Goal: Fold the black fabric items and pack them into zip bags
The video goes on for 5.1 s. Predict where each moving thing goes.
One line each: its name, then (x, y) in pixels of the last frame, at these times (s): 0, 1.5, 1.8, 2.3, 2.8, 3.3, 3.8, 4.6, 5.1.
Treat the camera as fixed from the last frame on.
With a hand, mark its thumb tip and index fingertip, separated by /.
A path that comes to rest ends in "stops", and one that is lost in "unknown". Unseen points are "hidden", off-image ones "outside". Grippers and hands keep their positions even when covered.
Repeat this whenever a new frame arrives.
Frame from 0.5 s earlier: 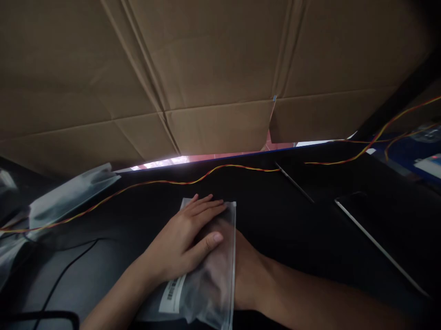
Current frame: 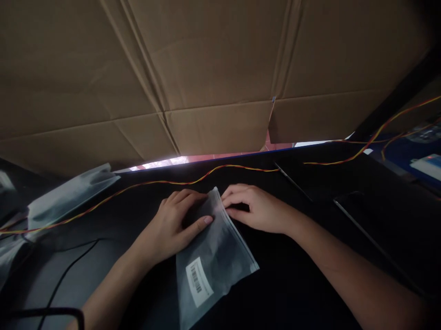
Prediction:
frosted zip bag with barcode label: (210, 257) (187, 262) (183, 264) (156, 245) (79, 273) (79, 273) (79, 273) (79, 273) (93, 275)
black fabric item: (212, 252) (187, 257) (186, 256) (159, 246) (76, 272) (76, 272) (76, 272) hidden hidden
left hand: (212, 217)/(210, 200) (183, 191)/(179, 189) (182, 201)/(180, 189) (169, 290)/(173, 250) (188, 259)/(189, 251) (237, 233)/(227, 194) (238, 232)/(228, 191) (147, 195)/(135, 194) (129, 213)/(119, 222)
right hand: (225, 217)/(218, 221) (215, 265)/(227, 261) (215, 276)/(234, 279) (219, 203)/(234, 220) (221, 209)/(244, 218) (231, 215)/(228, 212) (231, 226)/(227, 189) (230, 230)/(228, 190) (230, 230)/(227, 190)

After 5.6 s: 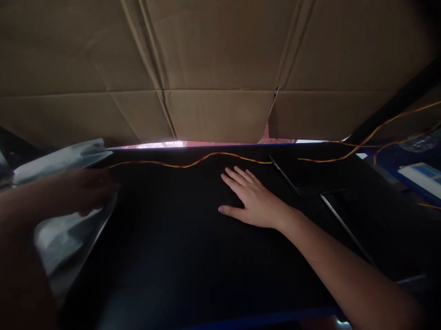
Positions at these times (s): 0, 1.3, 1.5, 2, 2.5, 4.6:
frosted zip bag with barcode label: (72, 240) (181, 222) (182, 214) (185, 207) (203, 217) (100, 227)
black fabric item: hidden (191, 229) (192, 216) (193, 199) (207, 219) (241, 199)
left hand: (130, 181)/(111, 186) (205, 197)/(213, 183) (211, 217)/(204, 209) (207, 241)/(192, 248) (228, 305)/(190, 292) (144, 188)/(125, 195)
right hand: (216, 212)/(221, 176) (217, 249)/(218, 253) (221, 233)/(223, 238) (219, 221)/(233, 228) (234, 193)/(237, 197) (237, 194)/(241, 193)

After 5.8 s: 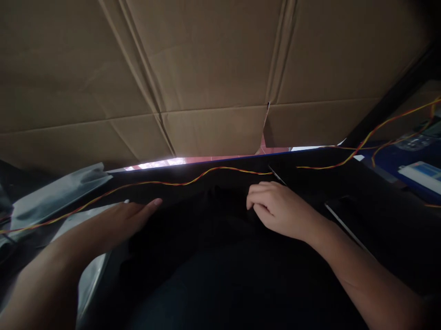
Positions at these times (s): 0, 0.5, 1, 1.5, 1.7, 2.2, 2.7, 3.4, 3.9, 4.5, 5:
black fabric item: (200, 225) (211, 225) (214, 237) (212, 242) (208, 231) (214, 256) (209, 256) (205, 258) (207, 258) (212, 266) (225, 258)
left hand: (163, 202)/(157, 214) (184, 232)/(183, 219) (178, 250)/(186, 227) (164, 235)/(179, 236) (170, 192)/(177, 192) (165, 329)/(180, 277) (180, 301)/(190, 261) (184, 203)/(187, 190) (182, 201)/(186, 192) (178, 233)/(175, 230) unknown
right hand: (259, 203)/(253, 215) (248, 217)/(237, 220) (250, 242)/(248, 254) (246, 209)/(247, 213) (248, 197)/(240, 181) (258, 314)/(247, 295) (248, 288)/(228, 277) outside/(246, 316) (239, 210)/(227, 203) (244, 223)/(256, 223) (293, 312)/(269, 289)

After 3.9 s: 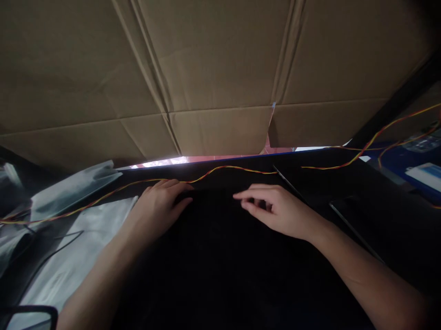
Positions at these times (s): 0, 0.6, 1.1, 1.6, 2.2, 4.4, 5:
black fabric item: (214, 252) (218, 260) (230, 253) (226, 231) (223, 231) (234, 227) (222, 233)
left hand: (188, 197)/(193, 189) (186, 228)/(183, 225) unknown
right hand: (244, 207)/(232, 200) (250, 219)/(261, 220) (296, 305)/(273, 283) (272, 232)/(275, 232) (274, 200)/(276, 205) (293, 214)/(289, 203) (236, 219)/(233, 212)

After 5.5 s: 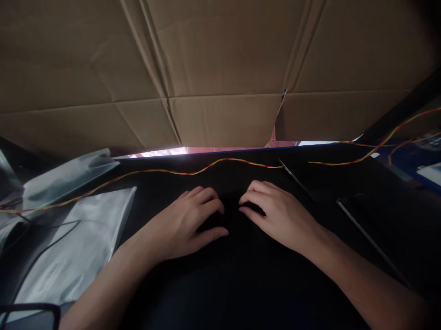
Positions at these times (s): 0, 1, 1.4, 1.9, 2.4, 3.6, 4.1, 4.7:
frosted zip bag with barcode label: (79, 247) (79, 247) (79, 247) (79, 247) (114, 250) (170, 225) (174, 226) (188, 235)
black fabric item: (233, 225) (233, 222) (217, 223) (215, 225) (221, 224) (227, 230) (257, 185) (230, 250)
left hand: (227, 231)/(224, 218) (211, 197)/(207, 209) (197, 185)/(197, 182) (187, 190)/(185, 190) (157, 225)/(161, 199) (152, 184)/(136, 213) (170, 180)/(153, 207) (222, 229)/(212, 242)
right hand: (244, 207)/(238, 209) (253, 194)/(260, 184) (232, 227)/(218, 223) (227, 248)/(225, 246) (230, 238)/(226, 236) (226, 269)/(218, 210) (268, 195)/(252, 181) (221, 281)/(208, 251)

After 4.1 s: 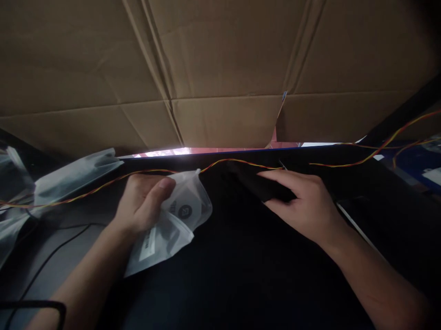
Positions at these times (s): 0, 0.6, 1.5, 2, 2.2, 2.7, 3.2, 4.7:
frosted zip bag with barcode label: (171, 222) (186, 235) (200, 249) (202, 246) (209, 239) (213, 245) (199, 226) (231, 278)
black fabric item: (255, 186) (227, 249) (213, 248) (205, 247) (213, 243) (212, 247) (205, 227) (230, 282)
left hand: (170, 179)/(154, 205) (216, 227)/(209, 240) (212, 304)/(240, 197) (219, 290)/(239, 199) (202, 286)/(227, 194) (212, 319)/(240, 204) (207, 260)/(222, 188) (231, 216)/(230, 209)
right hand: (265, 196)/(250, 182) (218, 278)/(206, 249) unknown

